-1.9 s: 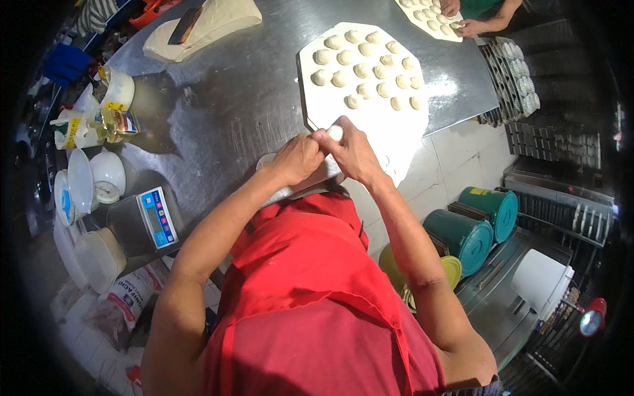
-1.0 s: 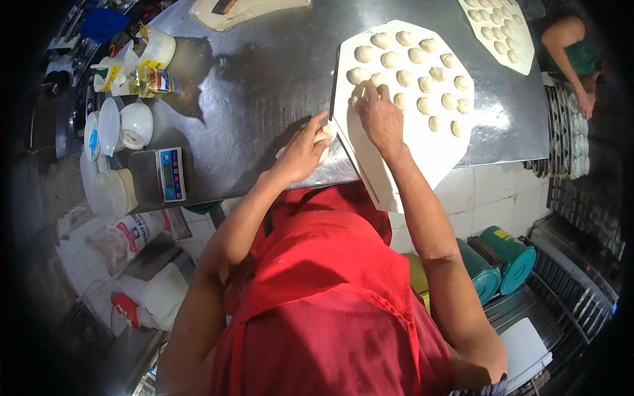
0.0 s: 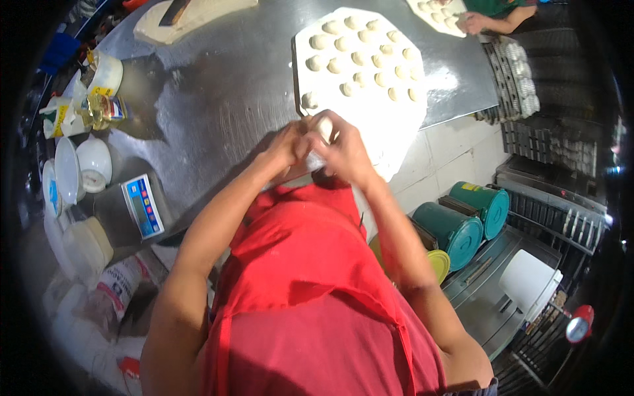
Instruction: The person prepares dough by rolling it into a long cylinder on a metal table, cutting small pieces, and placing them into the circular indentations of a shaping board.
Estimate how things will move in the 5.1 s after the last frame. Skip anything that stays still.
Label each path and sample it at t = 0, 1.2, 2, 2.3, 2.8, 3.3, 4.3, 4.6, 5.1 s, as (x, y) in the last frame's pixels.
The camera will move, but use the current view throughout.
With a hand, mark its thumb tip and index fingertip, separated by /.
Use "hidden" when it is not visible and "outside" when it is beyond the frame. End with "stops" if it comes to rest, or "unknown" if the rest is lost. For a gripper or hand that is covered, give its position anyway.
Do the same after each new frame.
short dough log: (305, 158) (317, 149) (317, 146) (314, 148) (326, 157) (334, 169) (324, 164) (317, 157) (323, 173)
small dough ball: (324, 127) hidden (348, 114) stops
small dough ball: hidden (334, 127) (365, 120) (370, 122) stops
small dough ball: hidden hidden hidden hidden (349, 148) (366, 149) (374, 104) (382, 105) (382, 105)
left hand: (317, 134)/(313, 129) (310, 153)/(315, 146) (316, 145)/(319, 130) (317, 150)/(319, 127) (324, 161)/(320, 157) (344, 165)/(334, 164) (329, 161)/(328, 144) (327, 154)/(330, 131) (320, 183)/(315, 185)
right hand: (316, 136)/(319, 124) (322, 131)/(330, 122) (364, 132)/(367, 115) (364, 129)/(374, 111) (349, 144)/(356, 136) (347, 142)/(358, 142) (372, 111)/(376, 99) (342, 133)/(346, 119) (336, 166)/(338, 159)

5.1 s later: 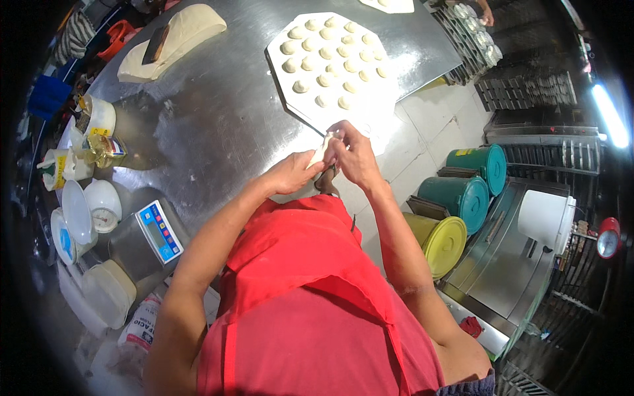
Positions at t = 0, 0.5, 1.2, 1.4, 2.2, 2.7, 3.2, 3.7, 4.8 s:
white octagonal shaping board: (333, 79) (333, 79) (333, 79) (333, 79) (333, 79) (333, 79) (334, 79) (338, 79) (302, 4)
short dough log: (320, 153) (324, 142) (330, 129) (334, 119) (304, 150) (298, 174) (308, 177) (279, 170) (228, 155)
small dough ball: hidden (322, 150) (372, 98) stops
small dough ball: hidden hidden hidden hidden (374, 107) (383, 86) stops
left hand: (320, 165)/(316, 169) (335, 147)/(329, 142) (335, 132)/(325, 111) (334, 134)/(331, 134) (306, 154)/(308, 149) (300, 173)/(301, 173) (320, 179)/(317, 184) (294, 171)/(295, 173) (233, 151)/(233, 149)
right hand: (330, 141)/(329, 137) (320, 137)/(321, 133) (346, 114)/(345, 111) (343, 115)/(341, 114) (363, 111)/(363, 104) (372, 99)/(373, 89) (370, 146)/(380, 150) (379, 137)/(384, 140) (350, 48)/(352, 48)

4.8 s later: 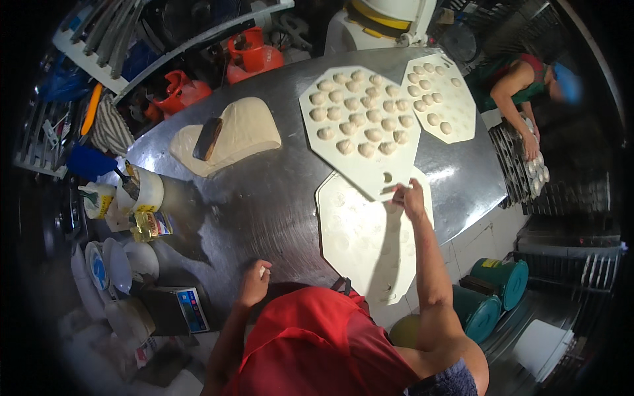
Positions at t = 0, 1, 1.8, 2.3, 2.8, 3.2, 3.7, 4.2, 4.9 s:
white octagonal shaping board: (362, 127) (346, 92) (349, 82) stops
dough scraper with wooden handle: (208, 139) (208, 139) (208, 139) (220, 136) (182, 141) (175, 137) (235, 194) (239, 209) (198, 232)
short dough log: (263, 271) (219, 232) hidden hidden hidden hidden hidden hidden hidden
long dough log: hidden hidden hidden hidden (202, 152) (197, 156) (194, 175) (200, 169) (243, 275)
left hand: (269, 270)/(269, 266) (231, 232)/(221, 223) (237, 227)/(229, 213) (184, 150)/(176, 153) (186, 143)/(181, 146) (184, 145)/(181, 145) (193, 181)/(182, 180) (200, 170)/(186, 157) (253, 284)/(241, 269)
right hand: (400, 185)/(402, 182) (393, 148)/(398, 150) (233, 154)/(238, 156) (220, 134)/(245, 120) (187, 137)/(180, 119) (180, 135)/(167, 125) (260, 191)/(245, 177) (259, 204)/(252, 179) (224, 229)/(214, 218)

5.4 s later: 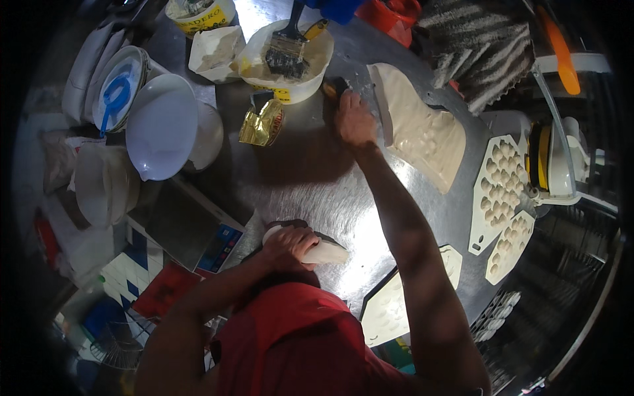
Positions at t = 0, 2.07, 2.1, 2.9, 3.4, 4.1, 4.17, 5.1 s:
dough scraper with wooden handle: (336, 93) (418, 135) stops
long dough log: (307, 247) (337, 232) (338, 233) (334, 235) (346, 214) (347, 201) (347, 198) (359, 195)
left hand: (314, 258)/(314, 241) (320, 253)/(331, 235) (322, 251)/(332, 232) (334, 228)/(340, 207) (351, 193)/(355, 167) (334, 162)/(327, 132) (335, 159)/(327, 129) (348, 149)/(345, 119)
right hand: (337, 111)/(346, 95) (334, 248)/(340, 226) (331, 247)/(338, 225) (335, 232)/(347, 213) (352, 201)/(371, 184) (385, 194)/(409, 178) (383, 195)/(407, 180) (408, 184)/(426, 176)

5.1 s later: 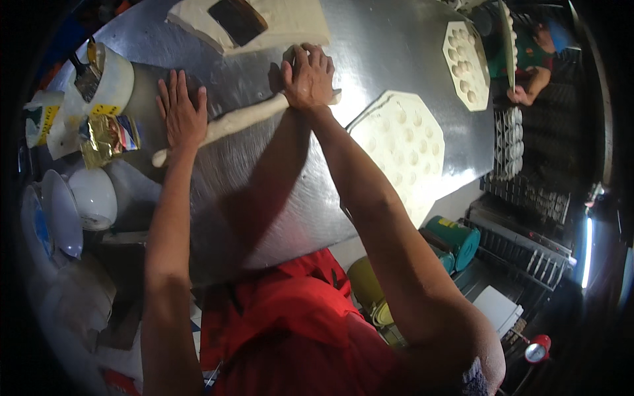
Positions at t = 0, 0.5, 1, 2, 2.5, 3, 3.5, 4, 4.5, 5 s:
long dough log: (246, 117) (245, 142) (251, 147) (230, 146) (325, 213) (332, 223) (322, 210) (314, 205) (324, 210) (314, 200)
small dough ball: hidden hidden hidden hidden hidden (397, 183) (394, 171) (384, 108) (392, 107) (392, 107)
small dough ball: hidden hidden hidden hidden hidden hidden hidden hidden (379, 174) (398, 186)
left hand: (202, 90)/(180, 72) (203, 137)/(196, 114) (334, 174)/(322, 159) (270, 150)/(267, 124) (346, 194)/(329, 172) (387, 194)/(374, 191) (365, 167)/(359, 161) (335, 172)/(334, 164) (355, 172)/(349, 154) (367, 175)/(359, 167)
right hand: (283, 68)/(298, 48) (370, 135)/(373, 121) (427, 124)/(431, 114) (300, 133)/(303, 121) (377, 173)/(372, 157) (389, 180)/(392, 175) (380, 174)/(379, 166) (378, 107)/(379, 98) (368, 172)/(367, 160) (371, 187)/(375, 181)

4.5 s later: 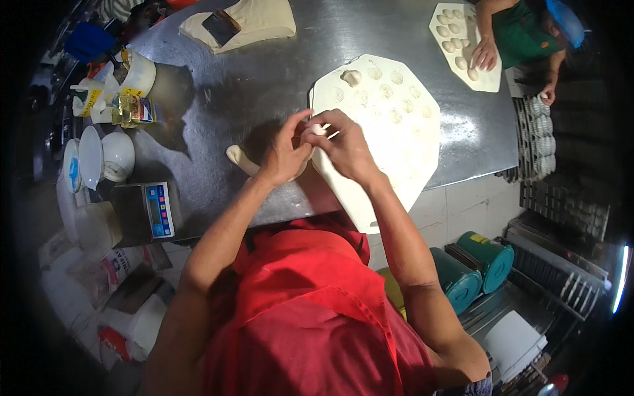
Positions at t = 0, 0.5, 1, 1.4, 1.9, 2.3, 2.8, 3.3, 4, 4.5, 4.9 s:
long dough log: (275, 170) (272, 163) (274, 165) (279, 160) (268, 156) (280, 158) (280, 158) (315, 134) (331, 139) (321, 132) (332, 129)
small dough ball: (317, 130) (317, 129) (338, 93) stops
small dough ball: hidden hidden hidden hidden (309, 149) (366, 96) stops
small dough ball: hidden hidden hidden hidden hidden hidden (340, 134) (378, 88) (378, 71) stops
small dough ball: hidden hidden hidden hidden hidden hidden hidden hidden hidden (352, 115) (386, 91)
left hand: (312, 138)/(309, 123) (326, 142)/(322, 137) (302, 145)/(296, 128) (313, 156)/(309, 153) (329, 140)/(330, 134) (310, 149)/(309, 124) (330, 145)/(326, 144) (336, 123)/(331, 117) (340, 146)/(338, 146) (352, 134)/(347, 124) (337, 137)/(338, 113)
right hand: (316, 132)/(316, 122) (299, 137)/(312, 136) (336, 95)/(343, 88) (321, 126)/(328, 130) (313, 145)/(315, 135) (357, 99)/(368, 94) (324, 129)/(341, 129) (373, 94)/(375, 82) (349, 119)/(359, 117) (333, 134)/(341, 117) (382, 99)/(388, 90)

